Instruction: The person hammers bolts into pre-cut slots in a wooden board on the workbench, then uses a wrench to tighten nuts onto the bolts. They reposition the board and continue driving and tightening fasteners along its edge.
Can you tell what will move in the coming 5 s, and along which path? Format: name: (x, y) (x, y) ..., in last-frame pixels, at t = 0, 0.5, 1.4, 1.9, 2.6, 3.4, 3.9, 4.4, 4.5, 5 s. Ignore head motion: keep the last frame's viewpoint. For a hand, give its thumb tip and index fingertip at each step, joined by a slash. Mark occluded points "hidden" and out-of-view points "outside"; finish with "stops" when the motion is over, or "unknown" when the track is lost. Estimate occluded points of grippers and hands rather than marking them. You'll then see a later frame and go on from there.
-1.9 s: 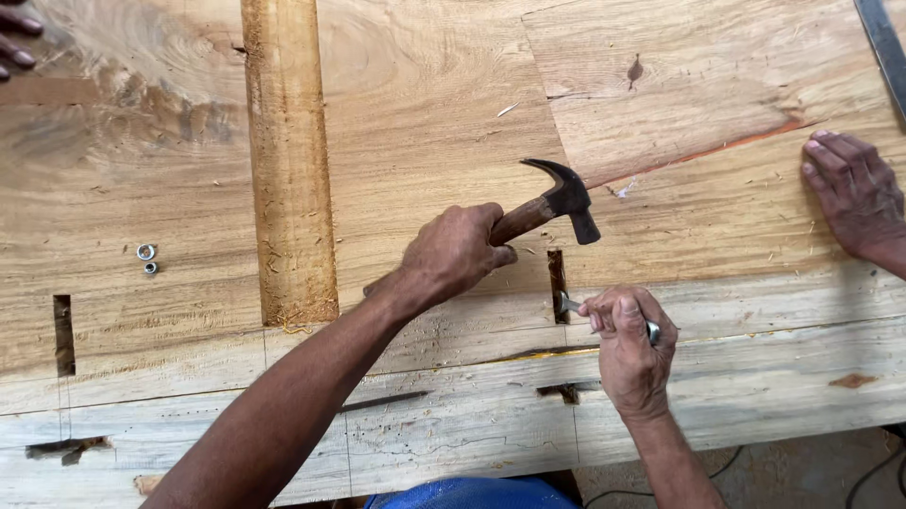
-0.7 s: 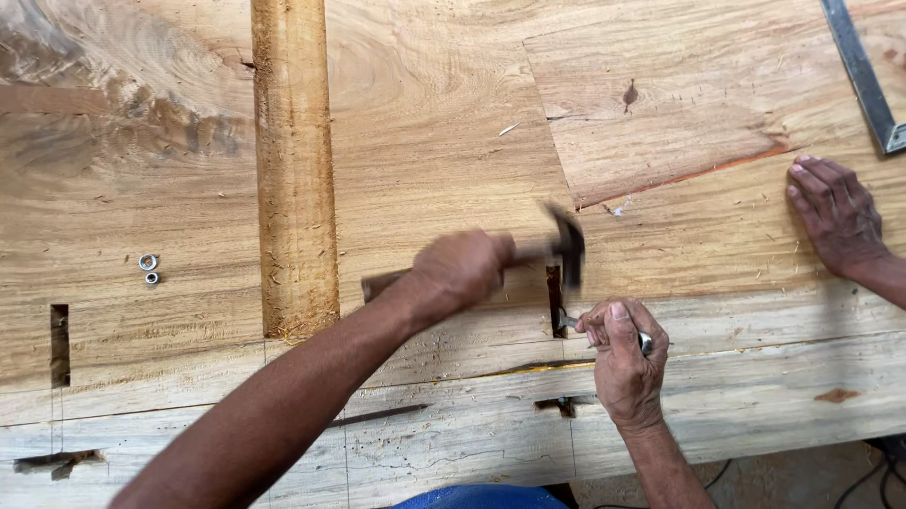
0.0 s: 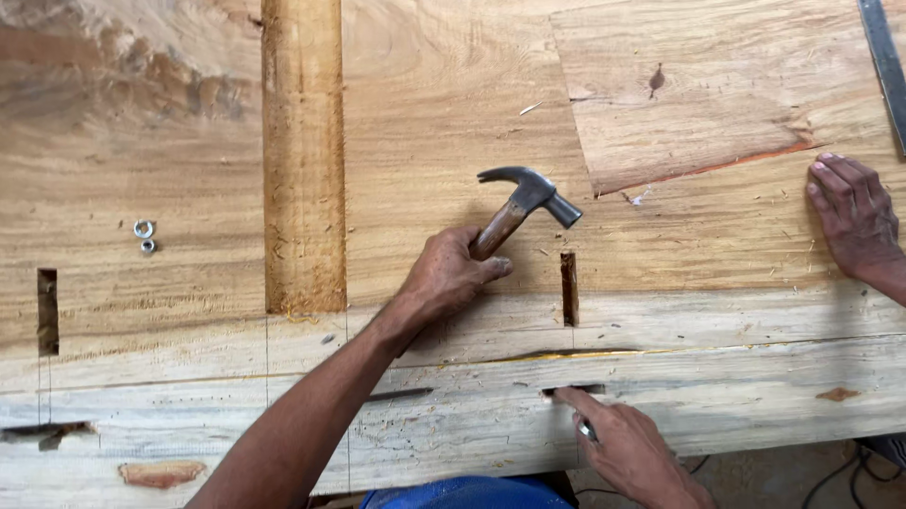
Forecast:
claw hammer with wooden handle: (494, 235) (493, 229) (494, 230) (493, 231) (491, 233) (516, 253) (527, 262) (513, 238) (517, 240) (512, 264)
silver combination wrench: (592, 433) (688, 450) (684, 443) (687, 449) (669, 352) (621, 325) (618, 319) stops
left hand: (505, 269)/(487, 272) (507, 263)/(498, 240) (510, 263)/(498, 244) (512, 264)/(494, 258) (510, 266)/(493, 257) (516, 288)/(499, 273) (525, 252)/(512, 258) (511, 271)/(496, 257) (515, 272)/(501, 257) (500, 284)/(495, 274)
right hand: (581, 429)/(556, 391) (634, 438)/(596, 387) (624, 432)/(591, 386) (634, 436)/(589, 383) (681, 336)/(656, 336) (640, 308)/(610, 326) (635, 295)/(605, 312) (630, 288)/(605, 311) stops

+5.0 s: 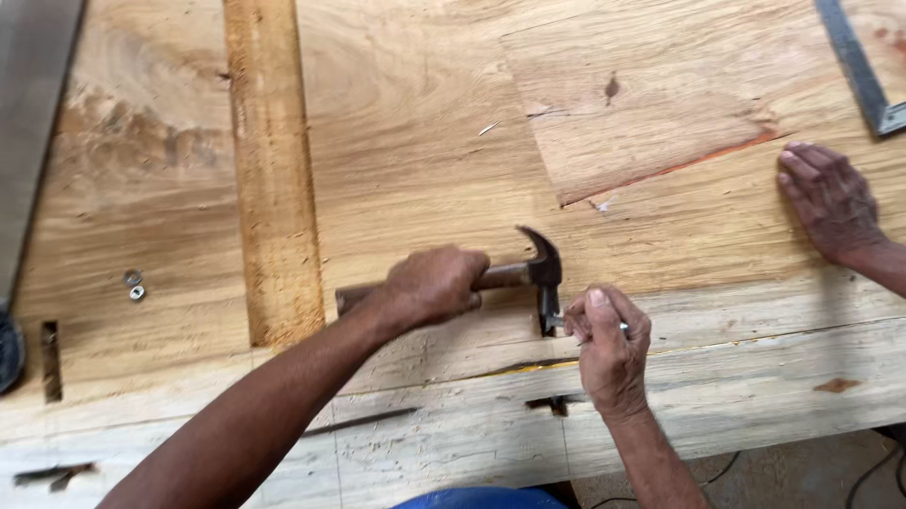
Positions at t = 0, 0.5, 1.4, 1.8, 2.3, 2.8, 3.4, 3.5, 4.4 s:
claw hammer with wooden handle: (488, 279) (487, 289) (491, 263) (491, 267) (467, 265) (444, 452) (422, 443) (423, 440) (419, 445)
silver combination wrench: (589, 324) (589, 327) (592, 323) (592, 326) (595, 327) (638, 424) (641, 405) (641, 405) (645, 417)
left hand: (477, 299)/(473, 290) (477, 307)/(472, 287) (483, 278)/(480, 274) (481, 278)/(480, 277) (479, 298)/(462, 289) (471, 472)/(448, 466) (449, 444)/(430, 461) stops
right hand: (598, 291)/(578, 317) (599, 293)/(576, 318) (601, 287)/(577, 309) (604, 290)/(579, 311) (581, 310)/(572, 326) (581, 424)/(550, 394) (568, 420)/(537, 382) (571, 417)/(540, 382) (571, 422)/(545, 381)

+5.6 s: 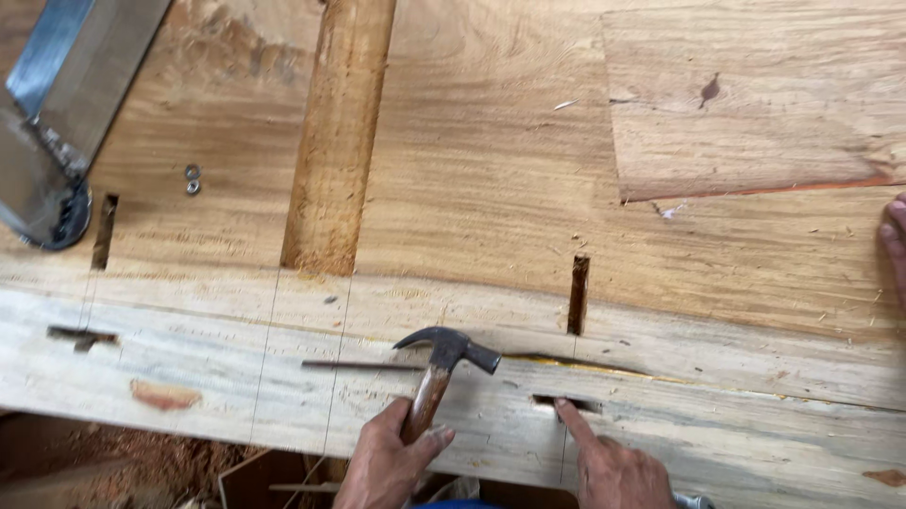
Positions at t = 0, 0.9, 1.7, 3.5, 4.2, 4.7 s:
claw hammer with wooden handle: (423, 406) (435, 227) stops
silver combination wrench: (679, 500) (688, 296) (655, 259) (509, 338) (505, 370) hidden
thin dark metal file: (365, 366) (371, 370) (458, 334) hidden (456, 241) (456, 241)
left hand: (446, 434)/(420, 439) (351, 396)/(363, 354) (436, 343)/(437, 339) (493, 358)/(493, 349) (492, 400)/(491, 388) (615, 379)/(602, 395)
right hand: (587, 456)/(566, 401) (603, 272)/(624, 256) (701, 408)/(711, 399) unknown

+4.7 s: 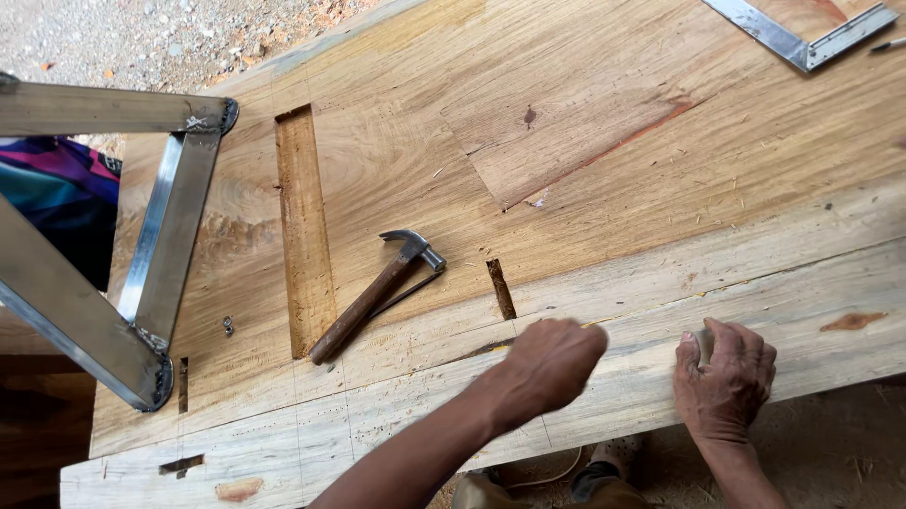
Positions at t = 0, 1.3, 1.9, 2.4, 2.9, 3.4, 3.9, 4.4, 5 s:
silver combination wrench: hidden (478, 391) (573, 359) (481, 380) (486, 390) (572, 377) (482, 385) (476, 390) (499, 380)
left hand: (575, 351)/(568, 368) (444, 389)/(459, 393) (589, 343)/(582, 371) (456, 368)/(471, 383) (466, 377)/(481, 389) (597, 362)/(593, 375) (459, 369)/(473, 385) (442, 384)/(458, 395) (497, 358)/(504, 379)
right hand: (688, 342)/(710, 327) (692, 347)/(712, 336) (690, 346)/(707, 334) (701, 341)/(716, 331) (693, 347)/(709, 336) (686, 349)/(704, 337) (697, 342)/(711, 334) (690, 349)/(706, 342) (683, 350)/(697, 341)

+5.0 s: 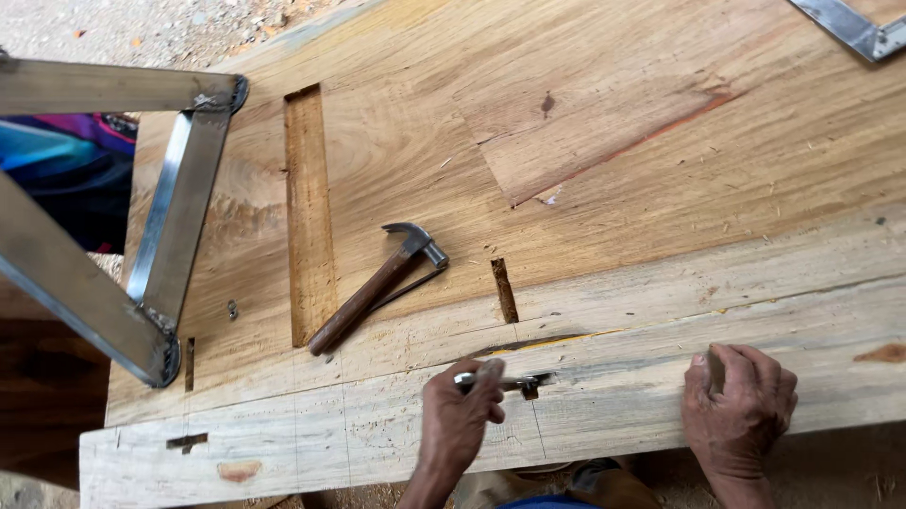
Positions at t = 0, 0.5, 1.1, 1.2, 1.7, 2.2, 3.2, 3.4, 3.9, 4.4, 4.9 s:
silver combination wrench: (498, 382) (543, 386) (470, 385) (476, 388) (474, 393) (513, 383) (478, 385) (482, 388) (588, 369) (480, 388) (552, 371)
left hand: (496, 362)/(502, 383) (569, 377)/(565, 397) (449, 362)/(466, 379) (451, 370)/(468, 385) (441, 384)/(461, 393) (528, 372)/(533, 392) (463, 366)/(473, 381) (467, 374)/(477, 386) (610, 363)/(607, 383) (463, 374)/(472, 386) (565, 354)/(564, 371)
right hand: (698, 363)/(714, 355) (708, 369)/(723, 362) (715, 363)/(726, 358) (717, 359)/(728, 356) (709, 361)/(731, 348) (713, 362)/(727, 360) (722, 360)/(735, 356) (722, 362)/(734, 357) (721, 361)/(731, 355) (722, 360)/(738, 350) (722, 362)/(733, 376)

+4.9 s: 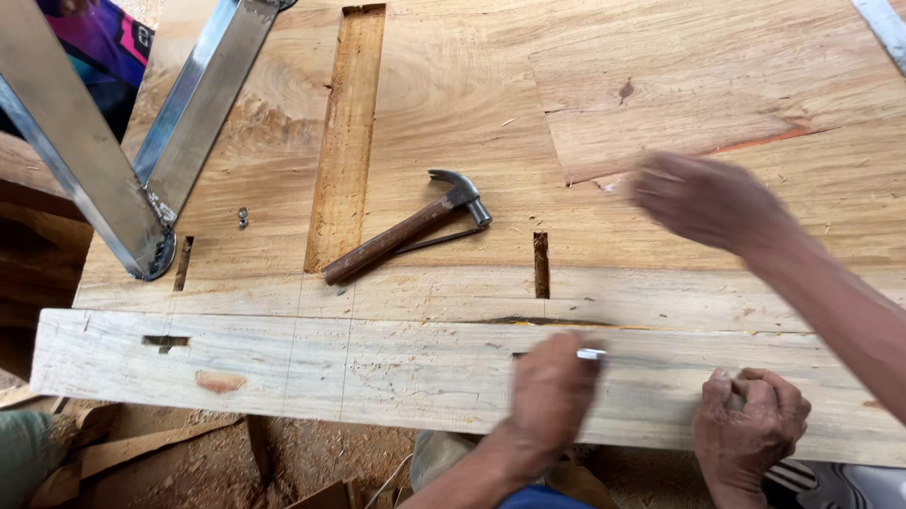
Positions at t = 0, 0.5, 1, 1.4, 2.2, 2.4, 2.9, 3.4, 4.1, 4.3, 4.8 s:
silver combination wrench: (573, 355) (507, 351) (525, 355) (604, 365) (487, 367) (487, 361) (501, 356) (608, 360) (514, 367) (559, 359) (525, 354)
left hand: (591, 341)/(584, 357) (506, 334)/(506, 348) (545, 345)/(543, 366) (638, 363)/(618, 374) (454, 352)/(467, 365) (469, 343)/(481, 358) (497, 340)/(503, 354) (635, 362)/(621, 375) (516, 355)/(520, 363) (585, 350)/(576, 363) (545, 351)/(542, 360)
right hand: (721, 384)/(727, 399) (719, 389)/(734, 382) (723, 395)/(736, 400) (730, 393)/(741, 395) (728, 392)/(742, 398) (728, 395)/(741, 398) (726, 398)/(737, 398) (732, 399)/(741, 404) (735, 398)/(746, 402) (729, 399)/(739, 398) (720, 390)/(734, 388)

